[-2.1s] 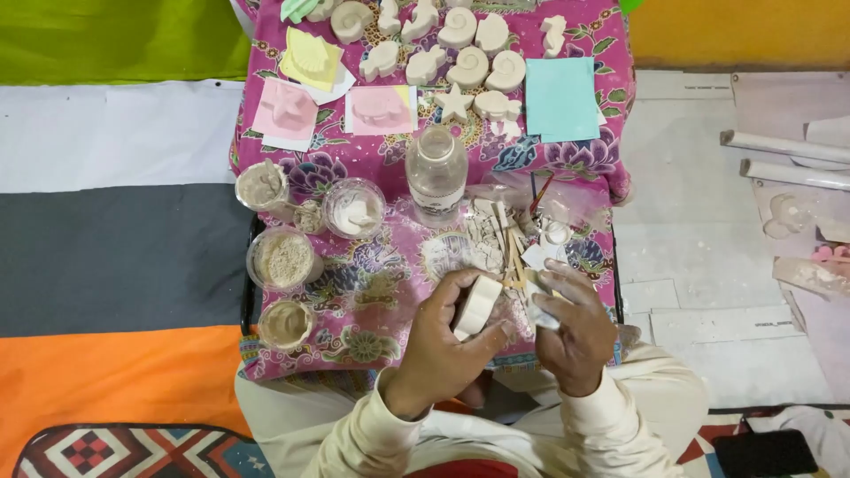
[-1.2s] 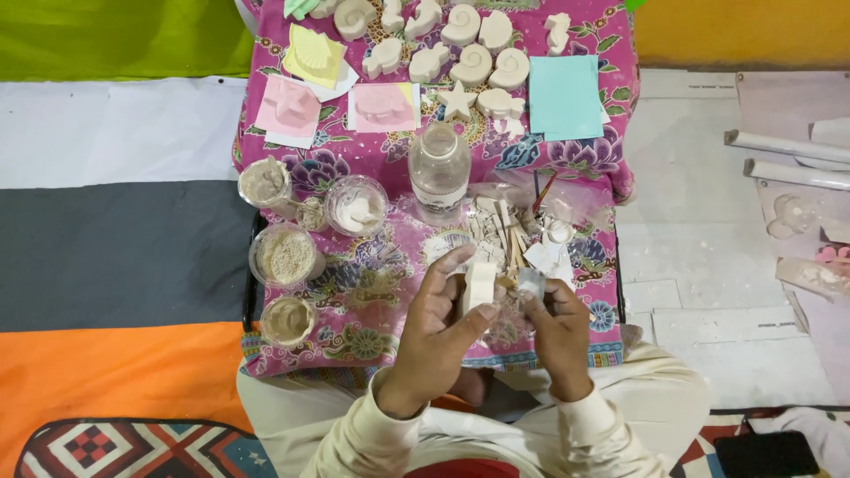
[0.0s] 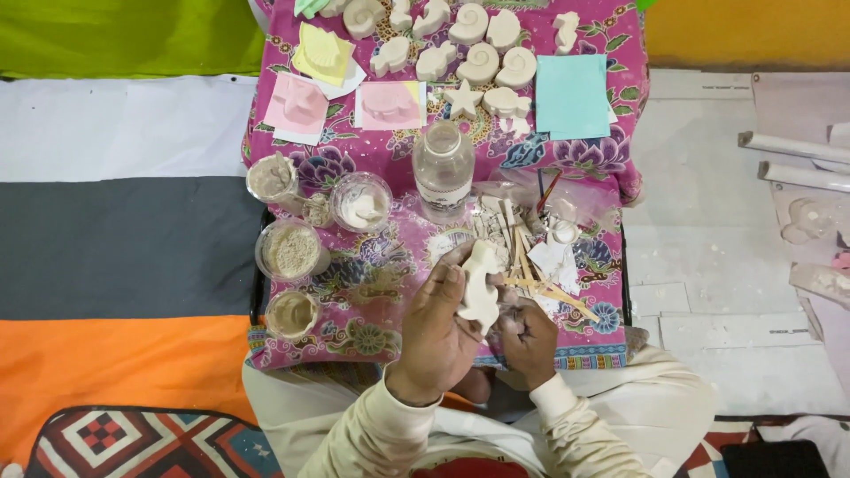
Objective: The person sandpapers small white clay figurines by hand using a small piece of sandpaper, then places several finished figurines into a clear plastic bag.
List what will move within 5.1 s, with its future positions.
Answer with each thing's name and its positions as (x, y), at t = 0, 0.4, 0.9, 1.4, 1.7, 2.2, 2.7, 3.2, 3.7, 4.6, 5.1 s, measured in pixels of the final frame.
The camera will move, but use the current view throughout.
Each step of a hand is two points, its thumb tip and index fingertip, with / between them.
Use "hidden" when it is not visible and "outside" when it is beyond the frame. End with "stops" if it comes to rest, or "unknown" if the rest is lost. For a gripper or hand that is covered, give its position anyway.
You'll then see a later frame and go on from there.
white clay dolphin figurine: (481, 287) (477, 294) (477, 297) (489, 300) (490, 298) (497, 305) (484, 316) (475, 318) (478, 323) (500, 319) (503, 331)
small grey-green sandpaper piece: hidden (524, 321) (547, 305) (505, 306) (507, 307) (560, 242) (608, 292) (547, 308) (557, 320) (532, 329) (526, 320)
left hand: (451, 272)/(477, 238) (478, 318)/(483, 250) (484, 328)/(482, 265) (499, 337)/(499, 276) (500, 333)/(498, 273) (501, 336)/(502, 276) (462, 318)/(494, 266) (442, 296)/(492, 267) (457, 303)/(499, 277) (492, 335)/(509, 290) (504, 342)/(515, 290)
right hand: (509, 324)/(519, 331) (511, 321)/(516, 316) (539, 311)/(551, 299) (512, 303)/(532, 318) (508, 307)/(527, 324) (559, 241)/(573, 254) (601, 299)/(581, 278) (555, 331)/(576, 311) (563, 331)/(550, 308) (519, 330)/(545, 338) (524, 324)/(547, 337)

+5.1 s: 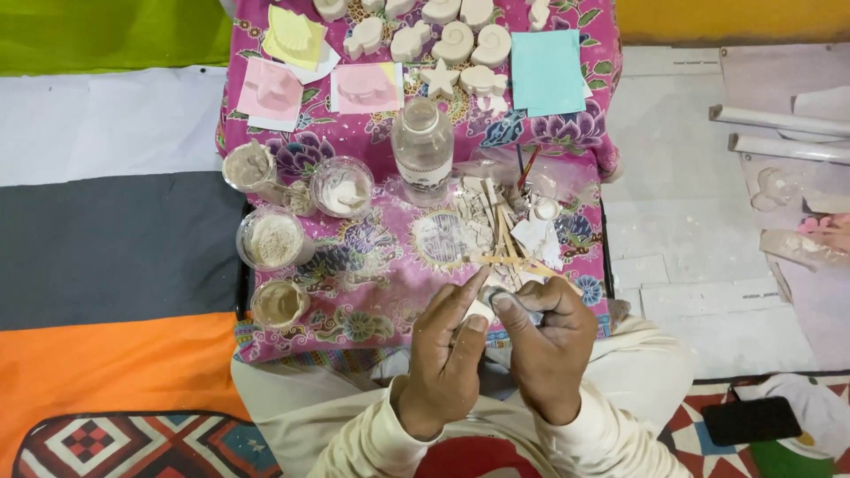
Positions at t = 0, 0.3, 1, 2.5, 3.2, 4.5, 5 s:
white clay dolphin figurine: (479, 311) (482, 307) (480, 308) (465, 293) (454, 275) (448, 292) (459, 288)
small grey-green sandpaper piece: (503, 300) (510, 287) (504, 290) (531, 254) (475, 240) (508, 286) (496, 279)
left hand: (481, 322)/(490, 270) (479, 318)/(490, 267) (481, 318)/(491, 272) (444, 293)/(465, 249) (435, 251)/(462, 258) (434, 265)/(464, 246) (442, 270)/(467, 242)
right hand: (501, 304)/(524, 315) (511, 292)/(534, 307) (503, 294)/(521, 309) (534, 261)/(535, 253) (467, 245)/(485, 254) (514, 284)/(525, 253) (486, 285)/(498, 266)

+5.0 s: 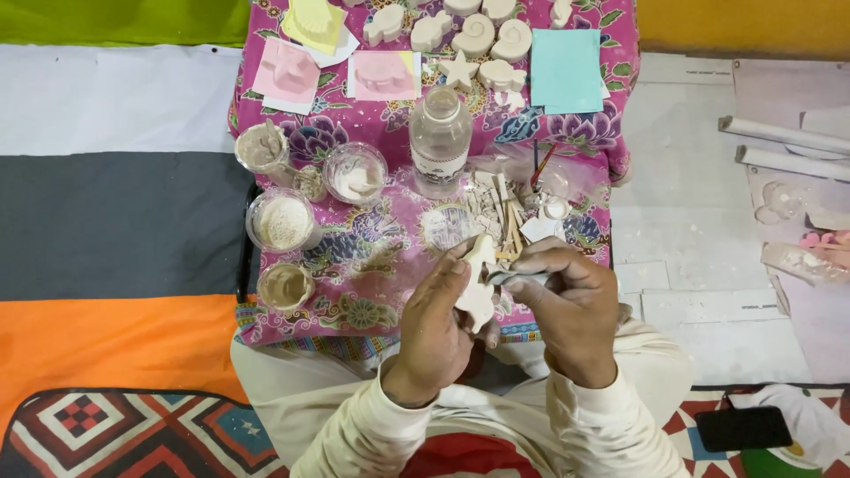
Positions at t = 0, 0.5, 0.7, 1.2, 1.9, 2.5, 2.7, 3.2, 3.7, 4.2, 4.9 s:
white clay dolphin figurine: (475, 284) (471, 291) (476, 291) (457, 266) (461, 273) (464, 272) (464, 273) (462, 252) (479, 279) stops
small grey-green sandpaper piece: (514, 276) (551, 251) (559, 261) (500, 280) (495, 280) (493, 280) (496, 281) (509, 268) (556, 263) (569, 254) (569, 272)
left hand: (460, 264)/(484, 238) (457, 265)/(481, 242) (465, 270)/(486, 241) (488, 289)/(467, 229) (500, 296)/(471, 236) (503, 303)/(476, 242) (506, 303)/(477, 242) (495, 263)/(469, 233) (452, 275)/(495, 243) (481, 315)/(485, 241) (464, 286)/(485, 238)
right hand: (503, 282)/(517, 263) (551, 252)/(565, 256) (559, 261)/(584, 262) (528, 275)/(534, 270) (498, 294)/(504, 266) (501, 307)/(504, 279) (502, 303)/(510, 299) (499, 279)/(503, 266) (558, 259)/(566, 270) (579, 271)/(574, 261) (559, 266)/(557, 252)

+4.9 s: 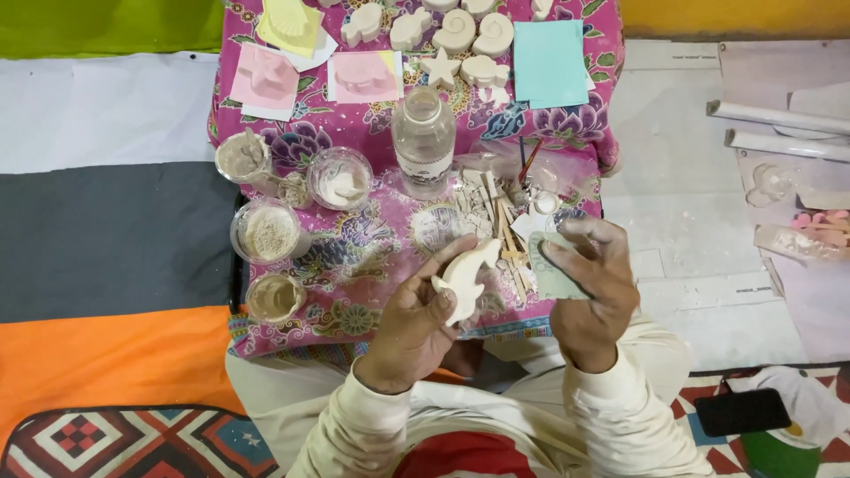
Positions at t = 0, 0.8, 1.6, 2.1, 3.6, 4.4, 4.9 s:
white clay dolphin figurine: (465, 280) (434, 234) (446, 257) (450, 259) (449, 252) (440, 251) (440, 241)
small grey-green sandpaper piece: (556, 266) (496, 256) (482, 250) (488, 244) (481, 234) (543, 219) (521, 257)
left hand: (449, 285)/(472, 234) (423, 246)/(435, 201) (453, 279)/(452, 227) (451, 271)/(454, 224) (447, 247)/(454, 214) (412, 253)/(442, 216) (445, 259)/(422, 214)
right hand: (546, 260)/(543, 246) (503, 245)/(508, 236) (490, 224)/(506, 240) (492, 227)/(514, 246) (477, 214)/(501, 230) (548, 208)/(566, 201) (521, 253)/(527, 236)

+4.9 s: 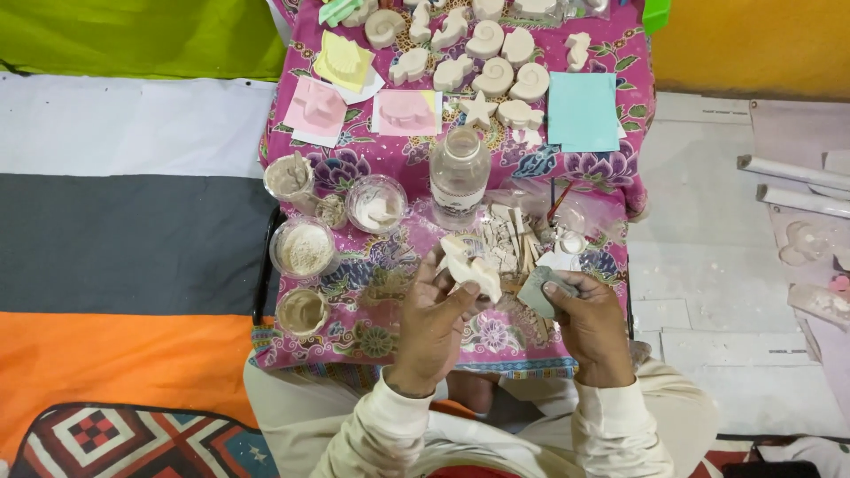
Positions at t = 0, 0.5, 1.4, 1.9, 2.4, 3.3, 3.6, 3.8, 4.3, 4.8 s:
white clay dolphin figurine: (469, 268) (470, 274) (467, 280) (470, 287) (464, 279) (467, 287) (470, 293) (472, 294) (476, 289) (482, 291)
small grey-green sandpaper piece: (545, 291) (533, 297) (562, 294) (499, 291) (474, 300) (537, 304) (533, 306) (526, 321) (486, 320) (498, 319)
left hand: (474, 285)/(452, 242) (486, 293)/(444, 242) (434, 288)/(456, 243) (441, 273)/(474, 240) (444, 277)/(462, 250) (445, 280)/(474, 245) (446, 282)/(474, 249) (446, 286)/(476, 251) (456, 290)/(487, 253) (485, 333)/(483, 285)
right hand: (544, 287)/(552, 271) (539, 301)/(560, 271) (559, 301)/(549, 284) (516, 296)/(480, 280) (478, 327)/(459, 295) (542, 300)/(543, 283) (537, 291)/(542, 289) (529, 305)/(548, 283) (468, 374)/(491, 308) (507, 336)/(497, 312)

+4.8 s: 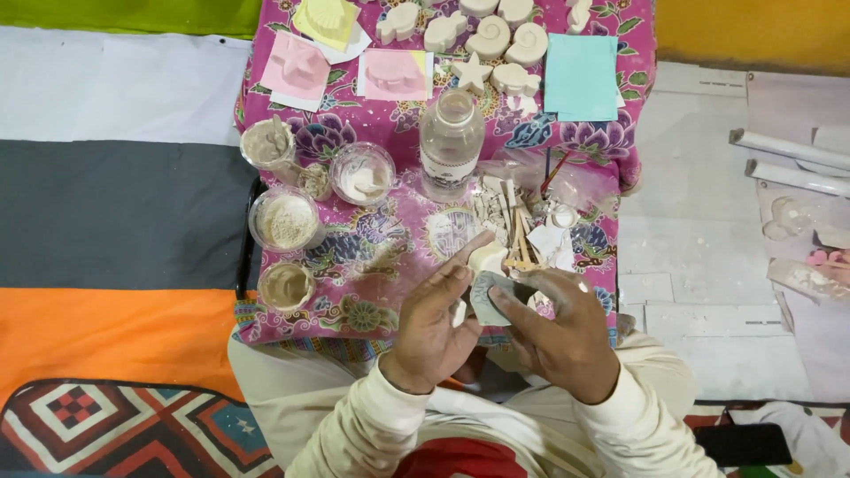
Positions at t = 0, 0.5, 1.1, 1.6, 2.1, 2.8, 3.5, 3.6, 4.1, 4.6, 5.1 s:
white clay dolphin figurine: (481, 271) (467, 301) (467, 296) (470, 292) (473, 274) (472, 268) (471, 272) (458, 296) (456, 292) (463, 270) (451, 257)
small grey-green sandpaper piece: (495, 299) (496, 299) (479, 330) (474, 331) (457, 325) (441, 327) (458, 322) (487, 285) (483, 284) (452, 399) (527, 296)
left hand: (483, 314)/(483, 266) (461, 281)/(498, 253) (463, 285)/(497, 256) (461, 282)/(496, 251) (456, 268)/(489, 239) (449, 263)/(476, 235) (452, 270)/(489, 240) (460, 272)/(486, 239) (487, 304)/(468, 270) (445, 253)/(476, 220) (440, 263)/(468, 222)
right hand: (505, 316)/(495, 292) (519, 311)/(494, 290) (492, 339)/(478, 321) (483, 341)/(473, 320) (485, 335)/(460, 313) (468, 340)/(442, 319) (476, 331)/(459, 313) (523, 281)/(482, 272) (514, 293)/(486, 271) (458, 405)/(439, 399) (529, 303)/(521, 288)

